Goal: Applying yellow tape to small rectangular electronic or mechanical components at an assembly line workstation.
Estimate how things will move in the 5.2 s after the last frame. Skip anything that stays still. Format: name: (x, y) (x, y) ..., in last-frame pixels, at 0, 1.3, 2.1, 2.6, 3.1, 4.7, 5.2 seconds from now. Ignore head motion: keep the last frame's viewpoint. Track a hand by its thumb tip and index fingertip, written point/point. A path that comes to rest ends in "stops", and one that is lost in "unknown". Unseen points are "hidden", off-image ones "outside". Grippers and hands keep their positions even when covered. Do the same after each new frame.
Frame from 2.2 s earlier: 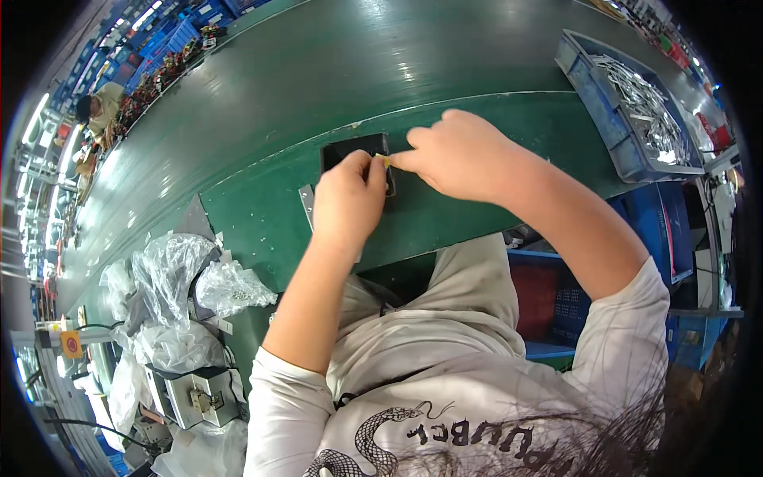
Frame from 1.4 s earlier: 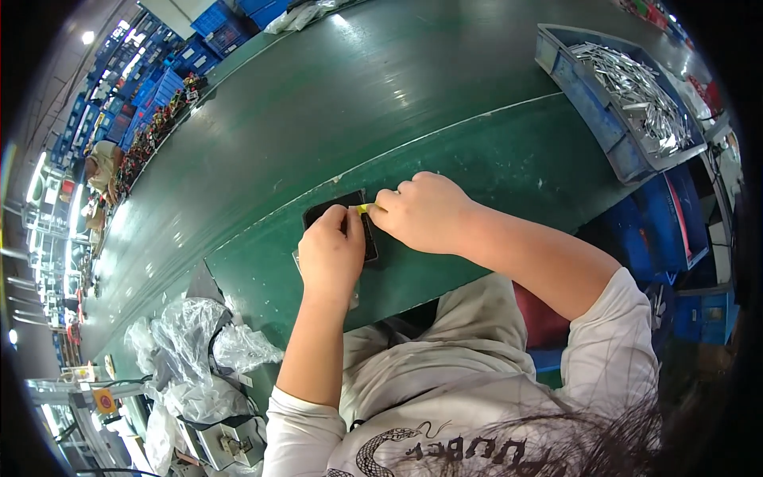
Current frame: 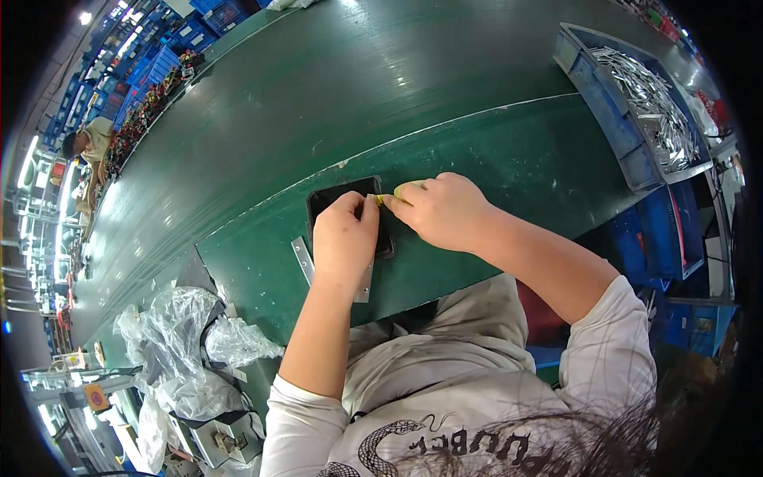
yellow tape roll: (408, 190) (532, 189) (550, 185) stops
flat metal strip with holes: (367, 265) (361, 331) (370, 361) (393, 361) (414, 343) (412, 363) (415, 380)
left hand: (370, 196)/(365, 213) (340, 287)/(350, 292) (378, 362)/(382, 361) (403, 361)/(404, 359) (411, 363)/(416, 363) (413, 369)/(423, 369) (419, 383)/(425, 382)
right hand: (407, 209)/(393, 199) (519, 216)/(520, 213) (375, 356)/(367, 353) (408, 357)/(398, 351) (428, 329)/(429, 329) (424, 362)/(423, 339) (422, 392)/(428, 377)

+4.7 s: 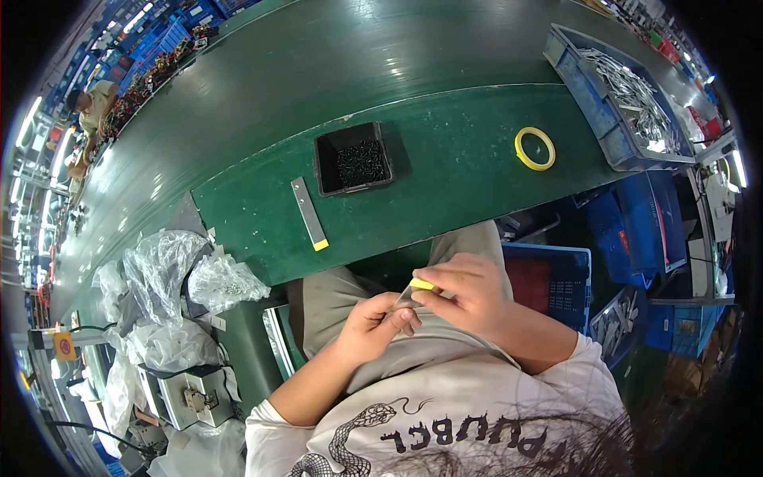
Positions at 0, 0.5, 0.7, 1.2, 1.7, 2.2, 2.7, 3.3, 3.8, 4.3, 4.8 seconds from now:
flat metal strip with holes: (405, 299) (409, 314) (407, 322) (403, 309) (407, 311) (402, 308) (439, 270) (407, 294) (427, 279) (418, 304) (438, 285)
flat metal strip with holes: (309, 213) (309, 213) (309, 213) (309, 213) (309, 213) (309, 213) (309, 213) (303, 225) (400, 274) (413, 285) (433, 272)
left hand: (404, 311)/(415, 312) (410, 324)/(417, 326) (411, 326)/(416, 321) (408, 321)/(412, 319) (408, 320)/(413, 320) (405, 318)/(409, 315) (387, 297)/(385, 270) (293, 242)/(285, 238) (393, 300)/(395, 280) (403, 306)/(406, 285) (407, 278)/(428, 271)
right hand: (418, 293)/(418, 265) (418, 322)/(425, 300) (419, 332)/(423, 313) (428, 303)/(428, 302) (444, 282)/(430, 301) (425, 306)/(424, 295) (483, 269)/(480, 267) (442, 281)/(439, 281) (425, 278)/(421, 278) (439, 269)/(434, 252) (461, 258)/(455, 256)

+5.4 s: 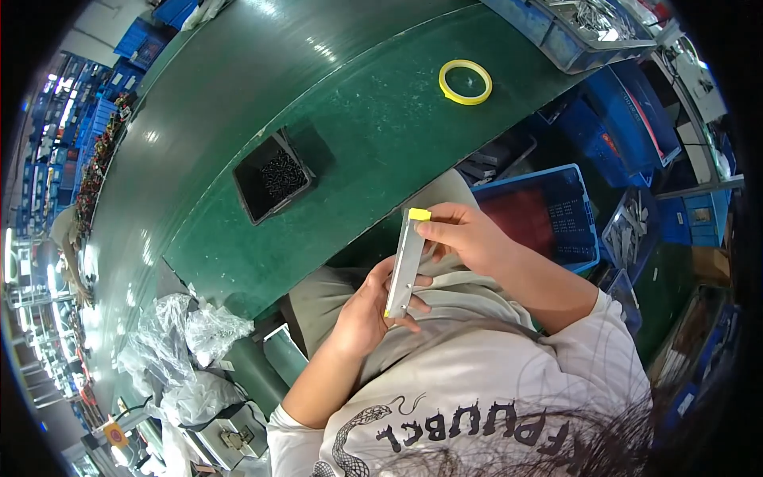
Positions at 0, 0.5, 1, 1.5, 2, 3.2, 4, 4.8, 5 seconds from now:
yellow tape roll: (465, 82) (465, 82) (465, 82) (465, 82) (465, 82) (378, 228) (371, 268) (384, 292) (386, 280)
flat metal strip with holes: (408, 264) (528, 196) hidden hidden hidden hidden hidden hidden hidden
flat metal strip with holes: (399, 267) (529, 192) hidden hidden hidden hidden hidden hidden hidden
flat metal strip with holes: hidden hidden hidden (564, 15) outside (343, 278) (362, 303) (344, 287) (354, 297)
left hand: (367, 271)/(407, 254) (352, 273)/(351, 288) (320, 240)/(315, 239) (322, 240)/(315, 232) (336, 251)/(331, 251) (356, 284)/(346, 278) (370, 306)/(360, 297) (358, 294)/(374, 289) (328, 290)/(374, 275)
right hand: (418, 227)/(408, 231) (545, 188)/(542, 187) (597, 86)/(604, 77) (567, 12)/(569, 13) (571, 9)/(577, 8) (408, 254)/(404, 245) (393, 301)/(388, 292) (387, 288)/(377, 282) (388, 278)/(378, 271)

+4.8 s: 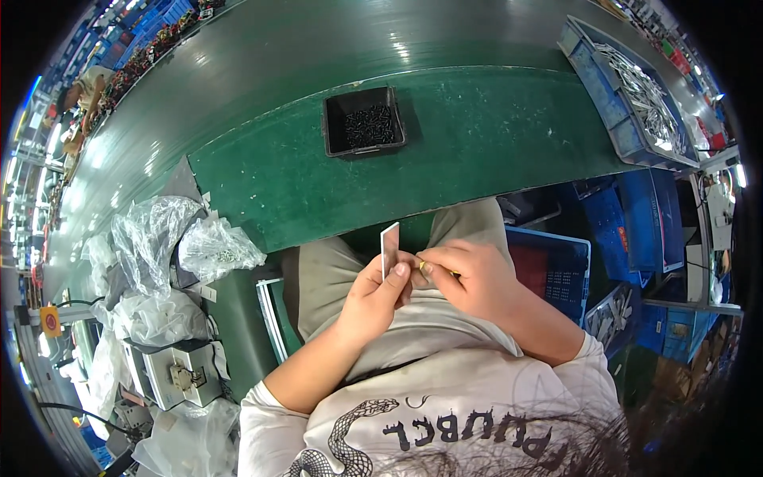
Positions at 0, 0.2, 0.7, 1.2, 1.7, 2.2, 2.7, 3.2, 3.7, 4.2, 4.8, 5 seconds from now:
yellow tape roll: (434, 270) (441, 259) (443, 259) (433, 281) (437, 294) (432, 286) (436, 283) (444, 306) (441, 299) (434, 297) (433, 287) (434, 290)
flat metal strip with holes: (390, 254) (395, 267) (410, 268) (402, 268) (407, 277) (403, 268) (415, 289) stops
left hand: (403, 265)/(417, 267) (377, 249)/(419, 255) (403, 266)/(418, 276) (418, 284)/(410, 266) (415, 294)/(400, 279) (421, 293)/(408, 278) (417, 302)/(405, 302) (416, 305)/(405, 305) (417, 310)/(403, 316) (424, 304)/(408, 318) (425, 295)/(403, 307) (421, 298)/(399, 307)
right hand: (432, 269)/(425, 260) (438, 260)/(430, 250) (444, 260)/(434, 251) (439, 281)/(428, 275) (447, 295)/(431, 280) (445, 292)/(436, 287) (443, 290)/(435, 286) (442, 293)/(432, 287) (437, 296)/(438, 280) (435, 299)/(438, 284) stops

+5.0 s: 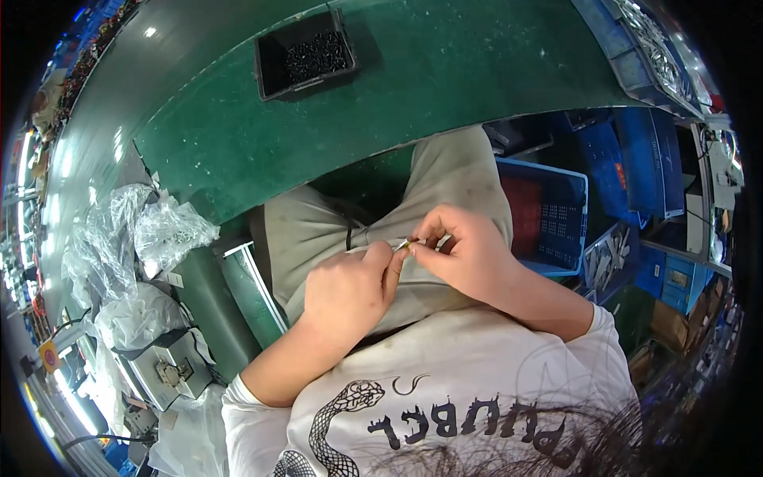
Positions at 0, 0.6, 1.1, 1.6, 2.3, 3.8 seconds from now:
yellow tape roll: (415, 243) (418, 252) (416, 248) (429, 262) (432, 261) (435, 261)
left hand: (399, 255)/(375, 267) (395, 257)/(378, 278) (403, 253)/(384, 268) (408, 250)/(384, 263) (399, 237)/(380, 258) (412, 247)/(387, 260)
right hand: (414, 250)/(419, 240) (419, 255)/(421, 250) (419, 250)/(424, 245) (418, 246)/(423, 243) (421, 243)/(424, 231) (424, 240)/(431, 228)

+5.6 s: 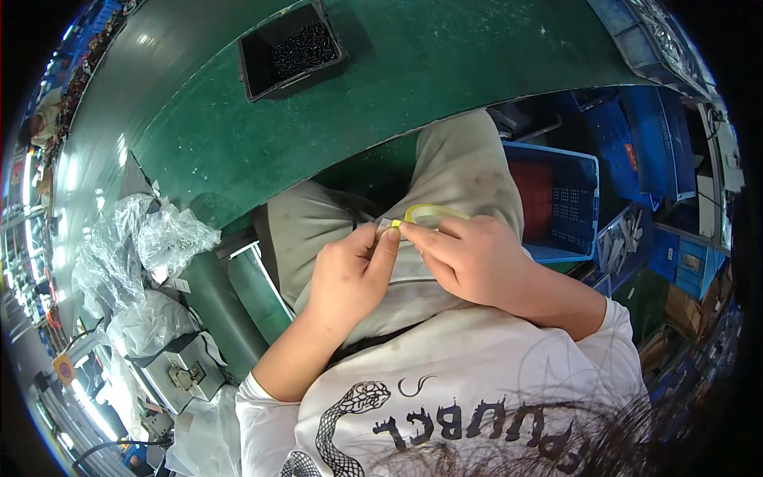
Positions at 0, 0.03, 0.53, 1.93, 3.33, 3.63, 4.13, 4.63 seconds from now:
yellow tape roll: (438, 223) (437, 223) (442, 217) (436, 222) (451, 209) (451, 207) (453, 212) (458, 207)
flat metal strip with holes: (383, 231) (383, 231) (380, 228) (381, 245) (388, 230) (381, 256) (373, 264) (376, 247)
left hand: (393, 234)/(381, 255) (393, 233)/(381, 255) (388, 227)/(385, 251) (390, 252)/(402, 248) (390, 223)/(388, 237) (389, 205)/(402, 229) (387, 210)/(393, 239) (382, 199)/(389, 227)
right hand: (432, 251)/(409, 228) (432, 251)/(408, 228) (431, 256)/(403, 230) (428, 267)/(401, 243) (434, 251)/(406, 223) (436, 248)/(407, 220) (439, 251)/(412, 226) (443, 250)/(417, 223)

